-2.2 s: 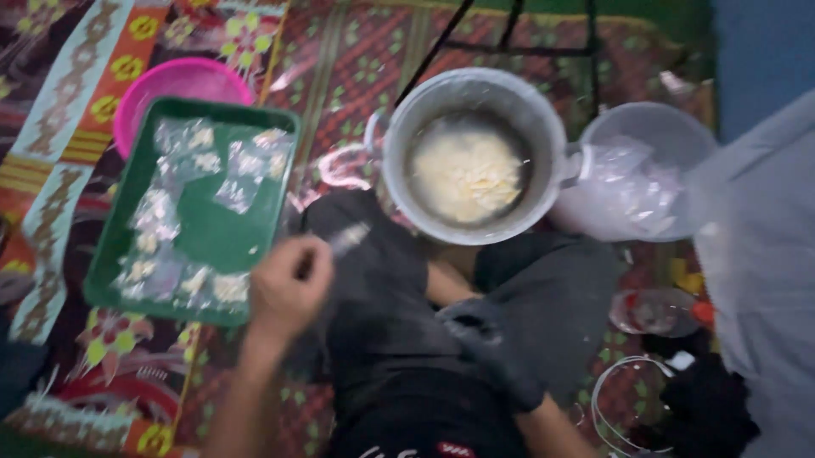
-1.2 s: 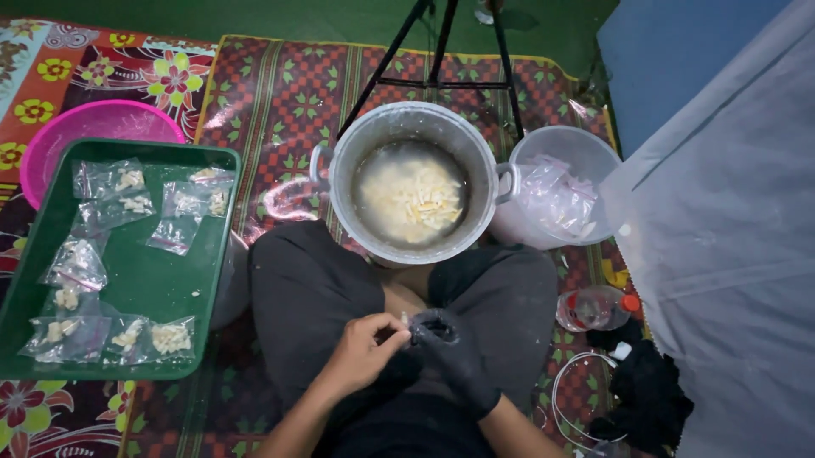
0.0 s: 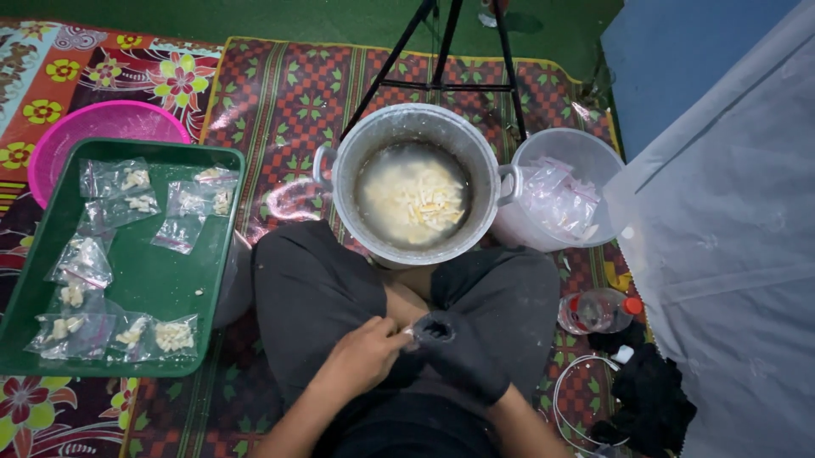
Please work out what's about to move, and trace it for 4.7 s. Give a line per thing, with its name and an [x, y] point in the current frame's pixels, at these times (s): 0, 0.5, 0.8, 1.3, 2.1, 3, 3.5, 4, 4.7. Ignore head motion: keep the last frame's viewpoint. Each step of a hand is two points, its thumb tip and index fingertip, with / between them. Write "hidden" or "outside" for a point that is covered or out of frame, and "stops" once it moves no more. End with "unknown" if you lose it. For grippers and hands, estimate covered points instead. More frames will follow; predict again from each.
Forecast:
small clear bag of pale food pieces: [409, 335] [414, 331] [418, 317] [489, 252] [421, 154] hidden hidden hidden hidden
small clear bag of pale food pieces: [81, 262] [81, 262] [81, 262] [81, 262] [81, 262] [81, 262] [60, 265] [111, 262] [414, 334]
left hand: [396, 348]/[409, 338] [406, 336]/[406, 329] [392, 320]/[389, 321] [366, 304]/[359, 293] [314, 281]/[307, 279] [254, 300]/[249, 283] [79, 280]/[43, 275] [136, 270]/[132, 265] [377, 333]/[379, 330]
right hand: [417, 340]/[415, 341] [420, 363]/[413, 311] [435, 332]/[428, 310] [500, 255]/[498, 262] [444, 164]/[448, 157] [541, 283]/[533, 274] [481, 296]/[475, 280] [440, 327]/[435, 298] [426, 341]/[414, 333]

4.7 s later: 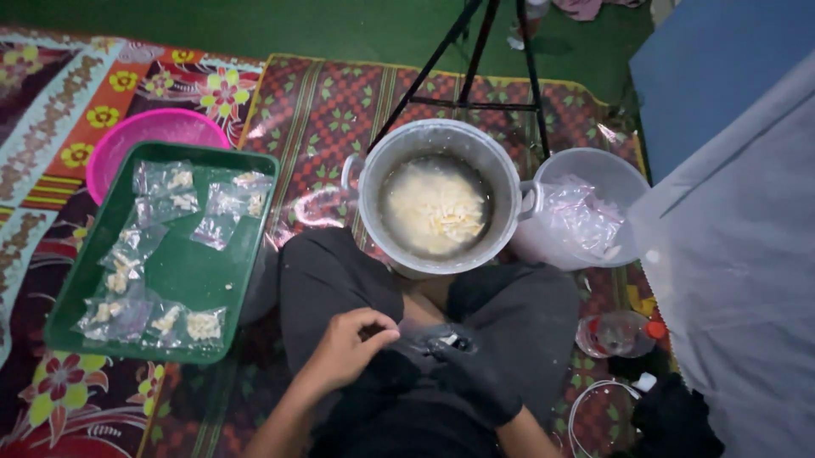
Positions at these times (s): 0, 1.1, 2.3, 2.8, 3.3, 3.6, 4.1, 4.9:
small clear bag of pale food pieces: [427, 340] [429, 327] [482, 290] [421, 177] [491, 189] [594, 215] hidden hidden
left hand: [391, 335]/[392, 333] [413, 338]/[405, 344] [381, 313]/[377, 295] [332, 288]/[328, 281] [328, 294]/[326, 286] [332, 288]/[330, 281] [267, 289]/[260, 277] [147, 254]/[146, 251]
right hand: [438, 349]/[427, 340] [432, 348]/[434, 346] [508, 294]/[519, 291] [430, 176]/[436, 166] [526, 205]/[534, 198] [590, 261]/[588, 249] [539, 304]/[535, 291] [490, 316]/[483, 297]

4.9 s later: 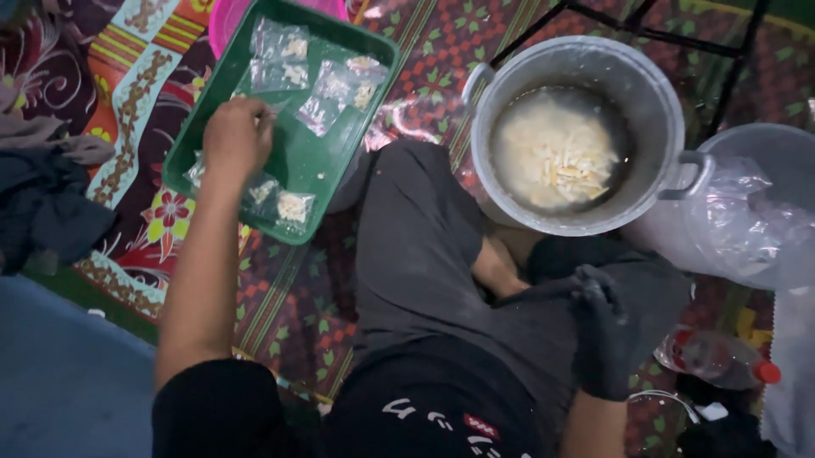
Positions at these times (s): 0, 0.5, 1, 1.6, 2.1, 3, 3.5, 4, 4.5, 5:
small clear bag of pale food pieces: [261, 117] [508, 265] [508, 281] [522, 302] [512, 294] [775, 300] [566, 120] hidden hidden hidden
left hand: [268, 121]/[267, 118] [473, 249]/[478, 249] [486, 281]/[490, 280] [504, 307]/[497, 307] [491, 296]/[491, 289] [440, 239]/[435, 223] [428, 224]/[425, 221] [437, 230]/[437, 217] [297, 135]/[292, 121] [266, 84]/[263, 89]
right hand: [590, 293]/[588, 271] [492, 289]/[518, 248] [525, 299]/[541, 277] [516, 309]/[516, 303] [499, 305]/[508, 297] [783, 333]/[805, 340] [594, 138]/[616, 130] [755, 274]/[774, 263] [708, 310]/[713, 295] [634, 308]/[632, 290]

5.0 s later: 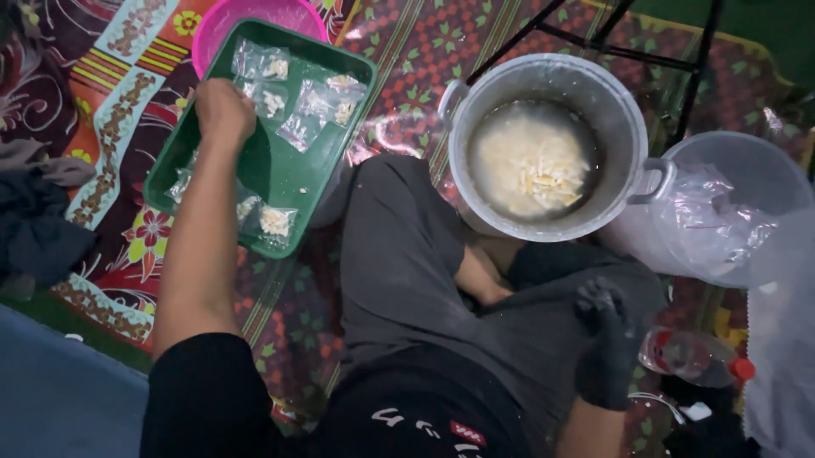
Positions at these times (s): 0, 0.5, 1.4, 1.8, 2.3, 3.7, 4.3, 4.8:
small clear bag of pale food pieces: [261, 99] [396, 221] [483, 314] [485, 300] [483, 301] [565, 136] [709, 160] hidden
left hand: [242, 103]/[241, 107] [368, 220]/[372, 215] [475, 312]/[477, 312] [479, 316]/[474, 317] [474, 312]/[470, 303] [420, 241]/[412, 236] [415, 246]/[415, 235] [386, 231]/[391, 213]
right hand: [604, 301]/[602, 284] [478, 326]/[493, 271] [484, 319]/[491, 319] [492, 314]/[493, 313] [485, 321]/[486, 319] [600, 149]/[611, 139] [737, 198]/[752, 195] [704, 316]/[692, 289]

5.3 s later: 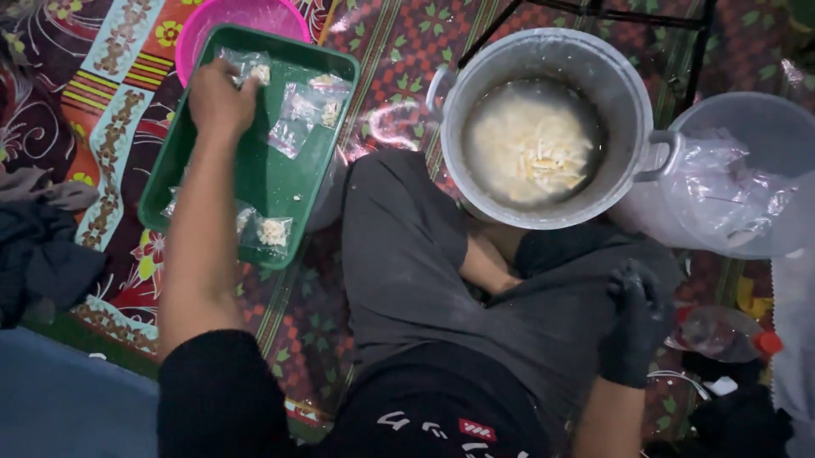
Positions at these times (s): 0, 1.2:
small clear bag of pale food pieces: [244, 69] [503, 285]
left hand: [253, 81]/[236, 74] [477, 291]/[479, 279]
right hand: [632, 285]/[636, 269] [521, 287]/[517, 271]

